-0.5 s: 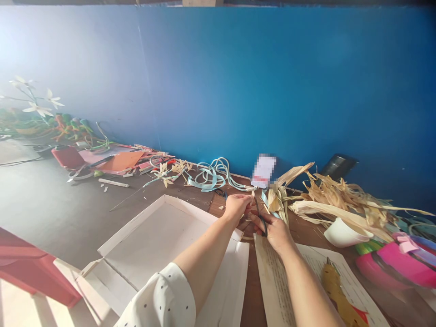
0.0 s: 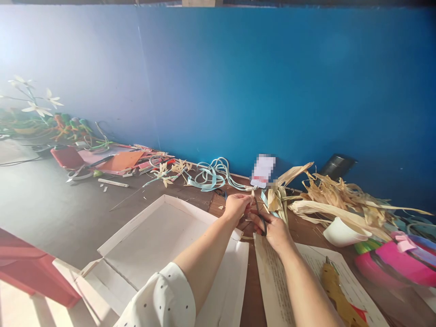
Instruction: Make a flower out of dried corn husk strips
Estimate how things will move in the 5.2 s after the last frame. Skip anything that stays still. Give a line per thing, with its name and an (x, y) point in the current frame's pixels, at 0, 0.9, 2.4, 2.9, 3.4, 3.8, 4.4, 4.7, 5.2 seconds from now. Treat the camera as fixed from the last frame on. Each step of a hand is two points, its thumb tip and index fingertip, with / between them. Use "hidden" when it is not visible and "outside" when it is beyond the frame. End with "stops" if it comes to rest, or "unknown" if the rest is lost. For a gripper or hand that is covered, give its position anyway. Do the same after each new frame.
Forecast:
black-handled scissors: (260, 215) (264, 212) (280, 209) (279, 209) (264, 216) stops
small corn husk strip: (252, 193) (254, 195) (263, 206) (262, 202) (255, 196) (249, 191) stops
left hand: (254, 196)/(253, 203) (255, 197)/(254, 198) (267, 210)/(262, 211) (265, 204)/(259, 207) unknown
right hand: (252, 216)/(249, 211) (255, 214)/(254, 210) (268, 207)/(271, 199) (267, 208)/(268, 200) (255, 213)/(254, 220) (253, 217)/(250, 214) stops

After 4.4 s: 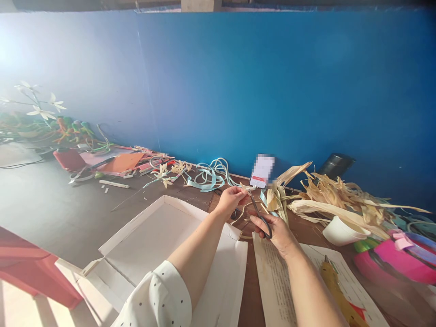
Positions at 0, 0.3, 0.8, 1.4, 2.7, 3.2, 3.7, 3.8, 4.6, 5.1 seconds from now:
black-handled scissors: (261, 216) (260, 216) (259, 216) (278, 209) (281, 209) (285, 211) (300, 209) (307, 208) stops
small corn husk strip: (247, 190) (247, 190) (247, 190) (256, 199) (261, 204) hidden hidden hidden hidden hidden
left hand: (249, 190)/(245, 195) (249, 189)/(245, 195) (249, 189)/(245, 195) (258, 202)/(257, 203) (261, 207)/(257, 207) (263, 215)/(264, 214) (267, 227)/(265, 226) (267, 231)/(265, 229) (259, 237)/(259, 236) (256, 242)/(253, 243)
right hand: (252, 218)/(249, 214) (251, 218)/(249, 214) (250, 218)/(248, 214) (265, 208)/(269, 197) (268, 211)/(271, 201) (273, 211)/(277, 199) (286, 207)/(292, 197) (291, 204)/(297, 195) stops

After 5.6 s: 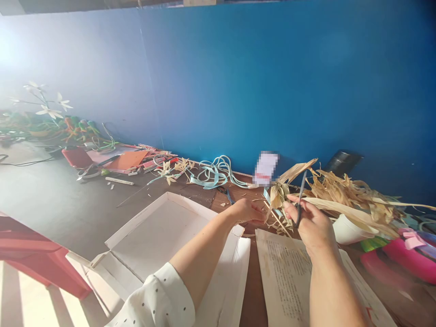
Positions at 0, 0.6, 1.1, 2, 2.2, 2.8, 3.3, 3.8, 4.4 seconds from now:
black-handled scissors: (300, 203) (275, 215) (273, 216) (271, 218) (271, 218) (276, 218) (273, 215) (271, 214) (267, 217)
small corn husk strip: hidden (256, 191) (254, 190) (256, 191) (256, 192) (260, 199) (260, 196) (256, 191) (262, 202)
left hand: (268, 220)/(265, 219) (260, 197)/(256, 199) (257, 194)/(255, 196) (258, 192)/(255, 195) (258, 192)/(255, 195) (260, 194)/(256, 196) (261, 197)/(258, 200) (259, 194)/(257, 198) (270, 205)/(264, 206)
right hand: (284, 204)/(288, 196) (265, 218)/(262, 214) (263, 221)/(259, 216) (260, 217)/(255, 214) (260, 217)/(257, 214) (265, 214)/(265, 210) (264, 218)/(272, 216) (262, 215)/(265, 214) (263, 221)/(269, 217)

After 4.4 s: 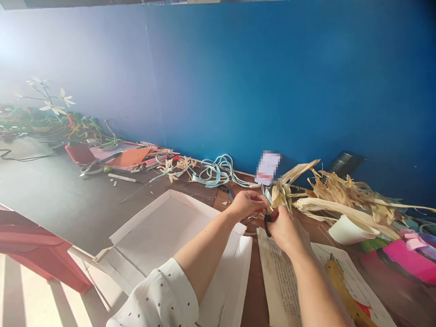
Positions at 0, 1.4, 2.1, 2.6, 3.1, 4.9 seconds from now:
black-handled scissors: (268, 216) (272, 208) (270, 208) (269, 208) hidden (235, 203)
left hand: (272, 205)/(266, 205) (270, 198)/(265, 200) (265, 207)/(262, 208) (241, 182)/(241, 185) (244, 181)/(243, 182) (269, 242)/(268, 246)
right hand: (265, 220)/(271, 216) (269, 212)/(271, 211) unknown

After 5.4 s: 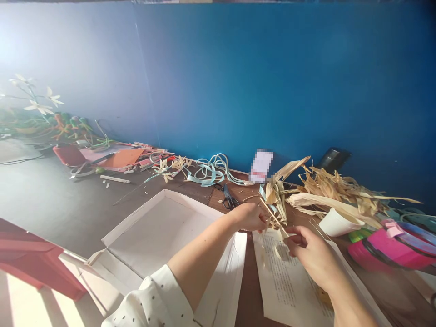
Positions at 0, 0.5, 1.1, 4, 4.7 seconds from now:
pale corn husk petal: (283, 233) (292, 221) (303, 223) hidden hidden
left hand: (264, 228)/(265, 231) (271, 231)/(269, 233) (269, 226)/(270, 229) (260, 215)/(260, 218) (259, 214)/(259, 217)
right hand: (286, 238)/(284, 232) (291, 227)/(292, 222) (301, 226)/(303, 222) unknown

